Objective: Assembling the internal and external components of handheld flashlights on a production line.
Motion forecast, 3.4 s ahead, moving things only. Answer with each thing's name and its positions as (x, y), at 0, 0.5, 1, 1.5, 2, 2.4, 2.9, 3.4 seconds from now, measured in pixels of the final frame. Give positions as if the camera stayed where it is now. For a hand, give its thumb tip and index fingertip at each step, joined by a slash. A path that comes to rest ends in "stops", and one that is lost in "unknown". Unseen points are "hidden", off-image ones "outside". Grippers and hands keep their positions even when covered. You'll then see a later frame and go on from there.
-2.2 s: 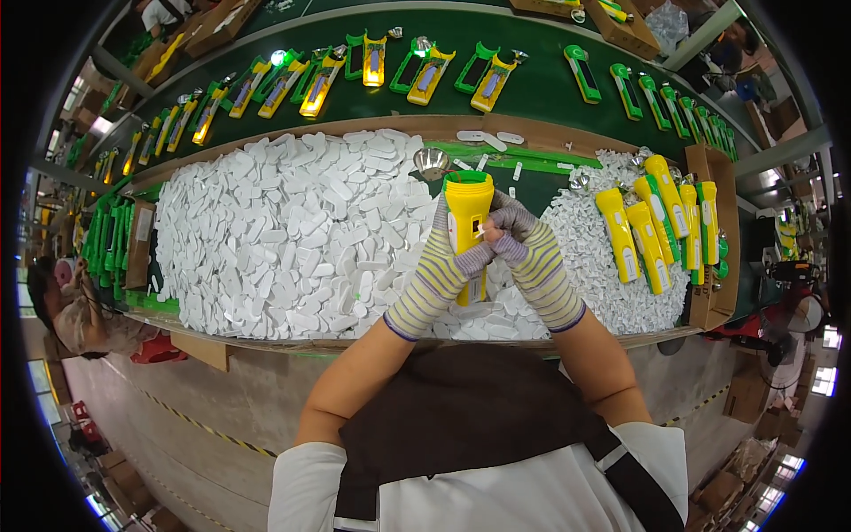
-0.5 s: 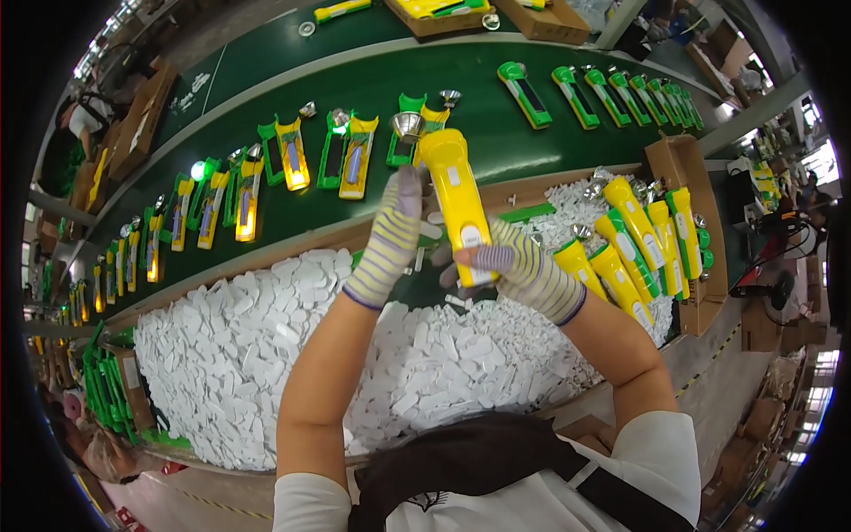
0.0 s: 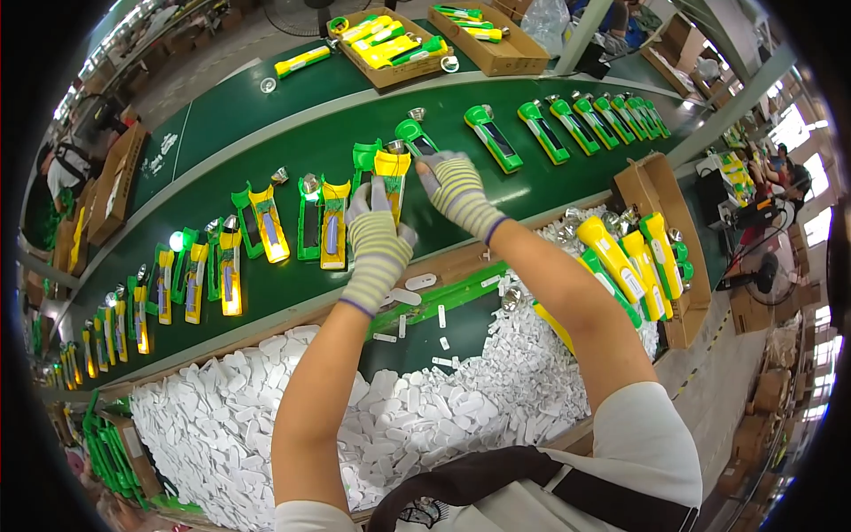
yellow and green flashlight: (423, 149) (427, 195) stops
yellow and green flashlight: (383, 184) (439, 427) (355, 450) (375, 417) (415, 390) (406, 400) (404, 404) (423, 413)
white oval plastic cover: hidden hidden hidden (391, 405) (407, 418) (400, 414) (391, 409) (420, 409)
left hand: (398, 226)/(377, 178) (406, 421)/(452, 411) (313, 467)/(352, 446) (379, 433)/(375, 408) (435, 424)/(410, 383) (380, 417)/(395, 382) (431, 419)/(401, 384) (396, 426)/(426, 393)
right hand: (418, 170)/(420, 165) (413, 403)/(421, 377) (392, 385)/(382, 373) (392, 401)/(400, 397) (423, 426)/(435, 408) (441, 437)/(439, 397) (444, 433)/(434, 406) (439, 334)/(447, 315)

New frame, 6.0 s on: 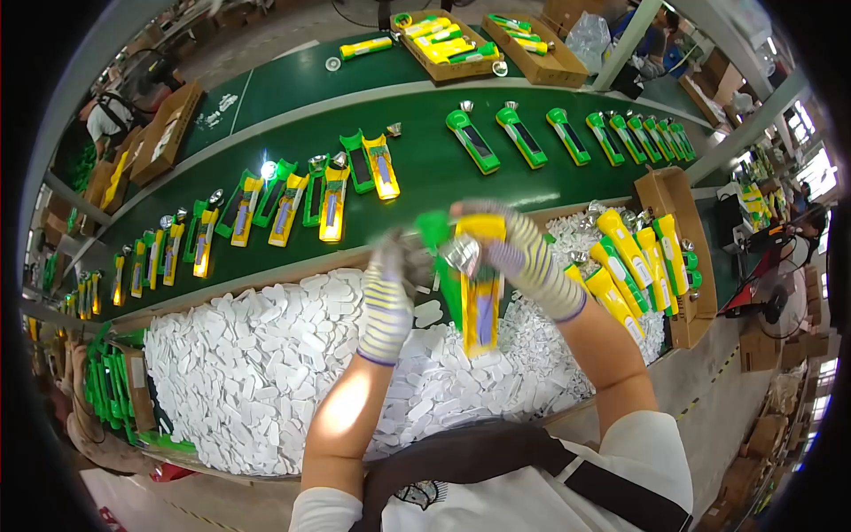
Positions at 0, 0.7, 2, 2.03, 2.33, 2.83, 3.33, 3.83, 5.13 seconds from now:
yellow and green flashlight: (469, 279) (396, 374) (395, 339) (396, 339) (395, 357) (386, 347) (475, 382) (435, 345) (453, 330)
white oval plastic cover: hidden hidden (395, 361) (395, 361) (388, 353) (376, 340) (474, 372) (437, 322) (438, 343)
left hand: (399, 257)/(411, 239) (396, 371)/(424, 353) (421, 365)/(383, 323) (423, 365)/(382, 324) (379, 354)/(400, 327) (360, 349)/(399, 324) (495, 393)/(485, 339) (430, 347)/(448, 323) (477, 352)/(445, 303)
right hand: (468, 250)/(452, 220) (408, 439)/(425, 411) (394, 367)/(411, 360) (393, 371)/(411, 360) (433, 376)/(442, 344) (421, 390)/(421, 345) (470, 332)/(460, 330) (514, 267)/(517, 259) (459, 340)/(471, 292)

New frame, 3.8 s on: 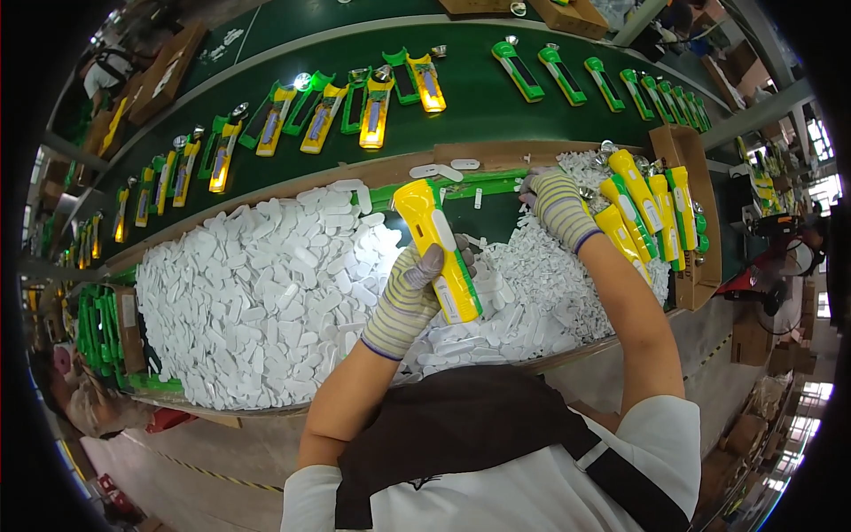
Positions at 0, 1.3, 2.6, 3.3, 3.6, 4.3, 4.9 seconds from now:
yellow and green flashlight: (439, 253) (458, 240) (488, 71) stops
yellow and green flashlight: (419, 81) (419, 81) (460, 266) (355, 295) (353, 276) (394, 242) (399, 259)
white oval plastic cover: (443, 229) (442, 253) hidden hidden hidden hidden hidden
white oval plastic cover: hidden hidden hidden hidden (426, 223) (398, 267) hidden
left hand: (433, 252)/(453, 234) (483, 265)/(451, 211) (431, 218)/(463, 213) (321, 286)/(371, 273) (354, 264)/(370, 251) (430, 270)/(389, 227) (390, 248)/(421, 238)
right hand: (522, 195)/(526, 188) (466, 247)/(480, 201) (479, 203)/(462, 179) (418, 232)/(423, 216) (416, 223)/(423, 213) (398, 256)/(412, 260) (443, 289)/(452, 262)

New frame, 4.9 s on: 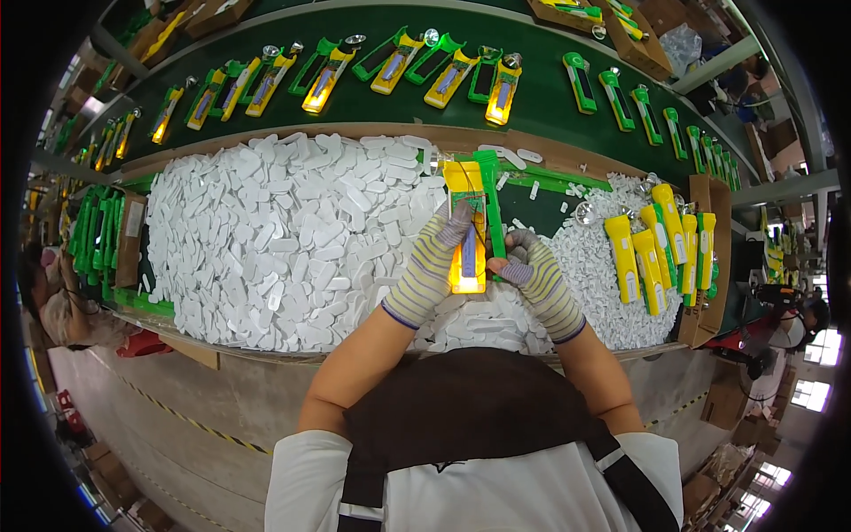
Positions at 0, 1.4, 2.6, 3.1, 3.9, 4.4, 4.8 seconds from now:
yellow and green flashlight: (471, 222) (561, 267) (520, 219) (544, 190) (581, 87) stops
yellow and green flashlight: (496, 92) (496, 92) (496, 92) (496, 92) (557, 101) (520, 268) (438, 241)
white oval plastic cover: hidden (561, 254) (499, 215) (522, 190) hidden hidden hidden
left hand: (462, 209)/(486, 210) (575, 289)/(576, 251) (531, 252)/(525, 195) (557, 218)/(544, 181) (550, 145)/(552, 100) (511, 239)/(549, 242) (419, 231)/(454, 225)
right hand: (493, 265)/(504, 242) (586, 204)/(560, 219) (528, 218)/(528, 181) (558, 195)/(557, 166) (580, 91)/(566, 98) (529, 211)/(520, 216) (459, 299)/(459, 280)

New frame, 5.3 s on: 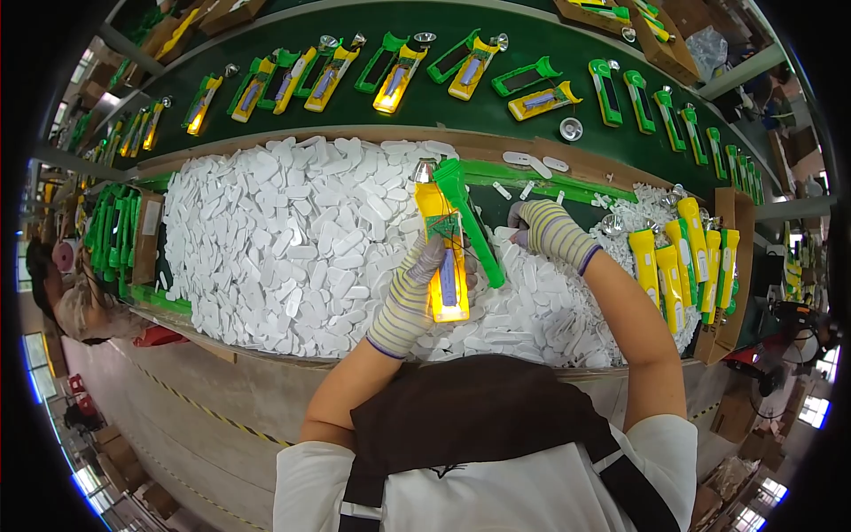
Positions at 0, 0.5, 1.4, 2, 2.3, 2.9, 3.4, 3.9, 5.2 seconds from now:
yellow and green flashlight: (451, 245) (485, 231) (491, 235) (577, 299) (575, 255) (540, 241) (559, 245) (616, 198) (605, 88)
yellow and green flashlight: (539, 94) (539, 94) (539, 94) (539, 94) (539, 94) (539, 94) (539, 94) (539, 94) (570, 108)
white oval plastic cover: hidden (496, 237) (470, 223) (562, 283) (546, 246) (512, 231) (524, 250) (578, 209) hidden
left hand: (432, 241)/(458, 228) (498, 259)/(496, 235) (491, 225)/(498, 213) (576, 323)/(581, 275) (539, 247)/(561, 253) (548, 256)/(538, 202) (559, 279)/(549, 216) (606, 237)/(604, 189) (551, 127)/(562, 94)
right hand: (515, 240)/(515, 227) (501, 240)/(506, 244) (506, 291)/(515, 249) (588, 238)/(565, 238) (604, 196)/(605, 190) (553, 237)/(549, 233) (549, 258)/(570, 245) (606, 214)/(613, 218) (608, 116)/(607, 106)

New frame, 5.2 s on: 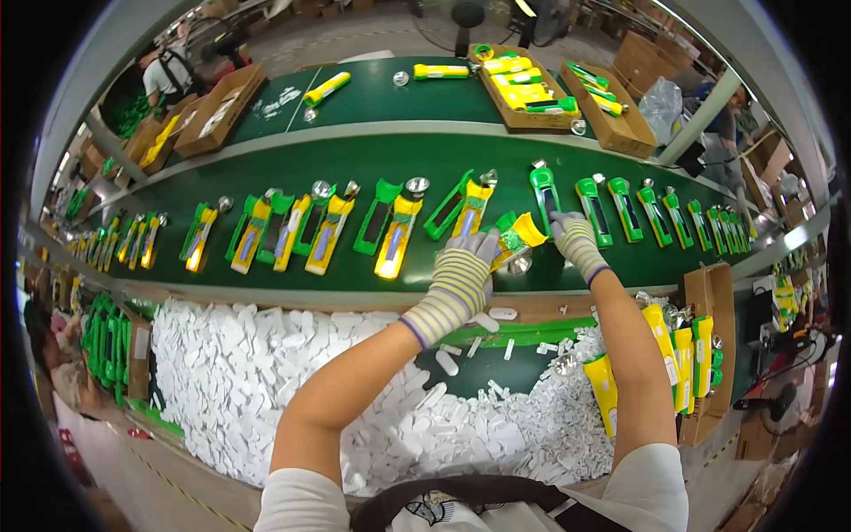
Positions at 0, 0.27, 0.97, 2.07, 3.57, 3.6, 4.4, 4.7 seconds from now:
yellow and green flashlight: (547, 197) (547, 238) stops
yellow and green flashlight: (505, 243) (464, 280) (460, 424) (387, 450) (422, 404) (423, 400) (434, 405) (445, 420)
white oval plastic cover: hidden hidden hidden hidden (403, 406) (404, 402) (421, 402) (434, 417)
left hand: (485, 272)/(493, 234) (457, 330)/(457, 282) (435, 464)/(436, 436) (370, 446)/(402, 427) (433, 432)/(419, 390) (435, 430)/(418, 388) (401, 410)/(443, 392) (473, 431)/(465, 405)
right hand: (554, 226)/(552, 214) (500, 344)/(491, 322) (505, 401)/(508, 369) (400, 495)/(405, 479) (410, 432)/(391, 368) (410, 429)/(396, 363) (457, 458)/(462, 419) (486, 444)/(486, 414)

